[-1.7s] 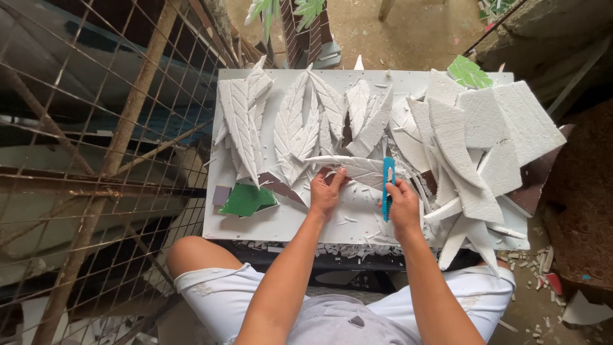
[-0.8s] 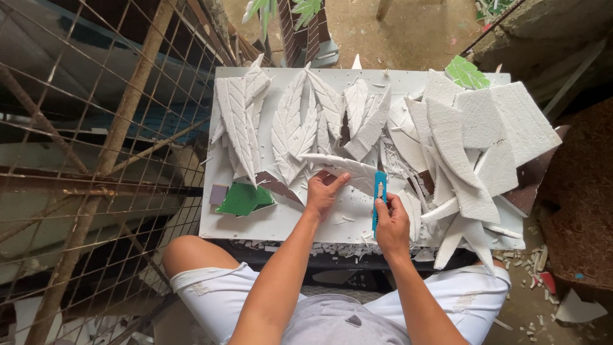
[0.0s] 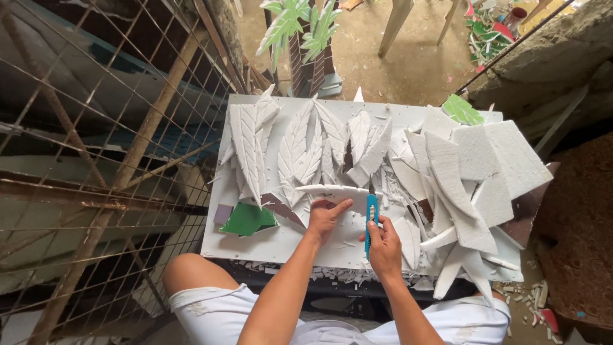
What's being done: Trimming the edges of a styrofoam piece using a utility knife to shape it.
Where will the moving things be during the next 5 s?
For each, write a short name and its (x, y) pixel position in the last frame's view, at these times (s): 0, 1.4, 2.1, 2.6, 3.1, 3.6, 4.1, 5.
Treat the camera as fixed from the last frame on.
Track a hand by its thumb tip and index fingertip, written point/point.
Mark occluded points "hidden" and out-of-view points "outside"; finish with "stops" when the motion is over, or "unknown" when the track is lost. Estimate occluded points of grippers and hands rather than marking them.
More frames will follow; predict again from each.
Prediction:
blue utility knife: (372, 220) (358, 225) (351, 224) (350, 218) (376, 211) (376, 222) (364, 231) (364, 228)
carved white styrofoam leaf: (341, 196) (340, 197) (339, 197) (339, 198) (339, 197) (336, 194) (326, 190) (327, 192)
left hand: (357, 200)/(347, 200) (350, 202)/(344, 201) (347, 203)/(338, 218) (348, 205)/(341, 217) (355, 203)/(343, 198) (356, 200)/(347, 197) (349, 192)/(340, 188) (351, 200)/(342, 190)
right hand: (370, 222)/(367, 220) (360, 225)/(353, 224) (352, 223)/(346, 223) (351, 216)/(345, 215) (377, 211)/(374, 209) (376, 222)/(372, 219) (366, 229)/(360, 227) (365, 225)/(357, 223)

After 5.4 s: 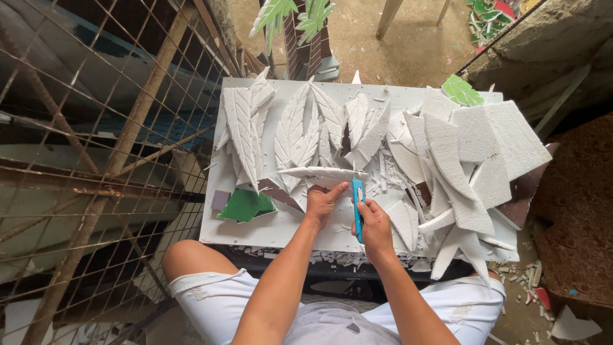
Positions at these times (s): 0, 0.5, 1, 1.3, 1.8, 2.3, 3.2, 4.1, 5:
blue utility knife: (358, 205) (355, 206) (353, 207) (351, 200) (367, 193) (365, 210) (363, 202) (361, 202) (386, 183)
right hand: (359, 203)/(352, 201) (356, 205)/(350, 204) (355, 205)/(347, 204) (352, 198)/(345, 198) (367, 191)/(362, 189) (367, 209)/(360, 207) (364, 200)/(357, 198) (362, 200)/(355, 198) (383, 199)/(391, 181)

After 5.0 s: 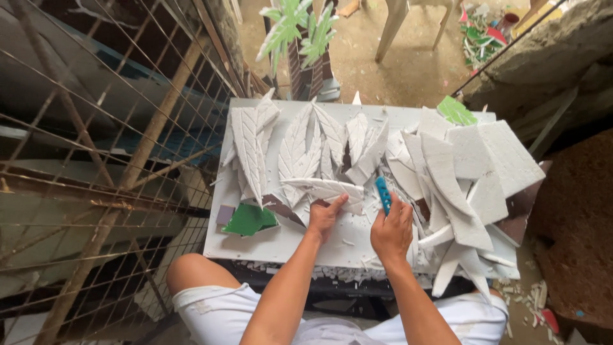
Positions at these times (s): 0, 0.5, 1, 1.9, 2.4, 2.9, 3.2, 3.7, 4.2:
blue utility knife: (384, 196) (380, 197) (422, 165) (406, 201) (395, 194) (375, 236) (370, 235) stops
carved white styrofoam leaf: (328, 191) (333, 189) (384, 194) (330, 186) (325, 188) stops
left hand: (354, 188)/(344, 200) (359, 194)/(351, 200) (339, 191)/(350, 191) (343, 203)/(331, 197) (352, 202)/(344, 198) stops
right hand: (382, 212)/(390, 194) (362, 206)/(372, 200) (408, 178)/(411, 169) (396, 206)/(395, 201) (388, 197)/(385, 193) (378, 233)/(374, 229) (373, 232)/(367, 226) (369, 231)/(363, 225) (369, 228)/(362, 221)

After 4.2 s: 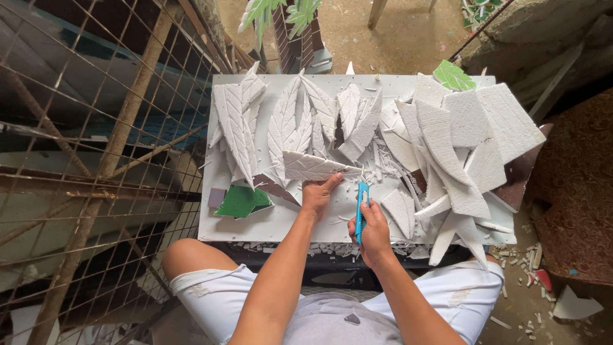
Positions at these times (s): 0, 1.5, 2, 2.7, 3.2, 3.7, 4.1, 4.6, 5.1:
blue utility knife: (362, 208) (353, 206) (349, 198) (366, 184) (361, 202) (355, 202) (358, 200) (366, 198) (369, 170)
carved white styrofoam leaf: (315, 168) (317, 167) (318, 167) (309, 163) (302, 163) (302, 163) (303, 162) (302, 163) (307, 162)
right hand: (364, 204)/(357, 197) (354, 202)/(349, 197) (352, 192)/(346, 186) (364, 185)/(365, 177) (363, 216)/(364, 194) (356, 216)/(358, 194) (357, 213)/(361, 190) (366, 211)/(369, 188) (356, 174)/(367, 166)

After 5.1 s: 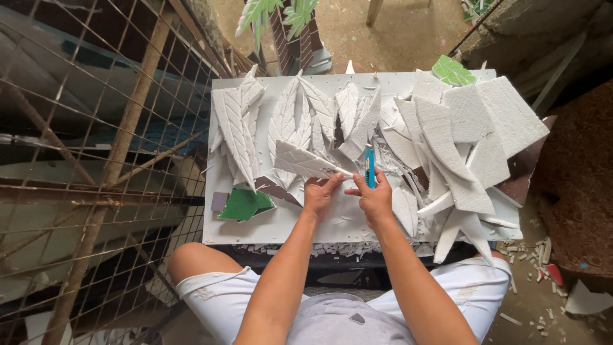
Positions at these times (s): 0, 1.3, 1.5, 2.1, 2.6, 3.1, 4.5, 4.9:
blue utility knife: (370, 170) (388, 169) (397, 169) (357, 208) (354, 210) (350, 206) stops
carved white styrofoam leaf: (307, 163) (324, 167) stops
right hand: (357, 174)/(368, 165) (371, 175)/(381, 168) (388, 169)/(389, 171) (360, 205)/(355, 200) (356, 207)/(352, 201) (353, 203)/(347, 199) stops

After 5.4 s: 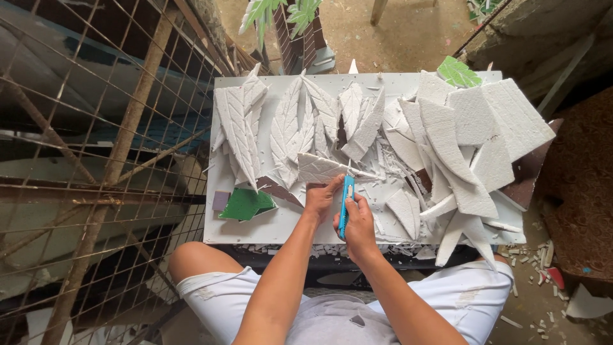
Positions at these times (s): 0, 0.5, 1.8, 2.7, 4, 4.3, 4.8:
blue utility knife: (346, 202) (344, 204) (376, 193) (344, 204) (341, 200) (339, 199) (334, 200)
carved white styrofoam leaf: (329, 170) (330, 170) (335, 172) (339, 172) stops
right hand: (349, 199)/(345, 195) (346, 200)/(343, 196) (379, 191)/(377, 184) (347, 202)/(343, 198) (343, 197)/(338, 194) (341, 197)/(337, 192) (336, 198)/(332, 194)

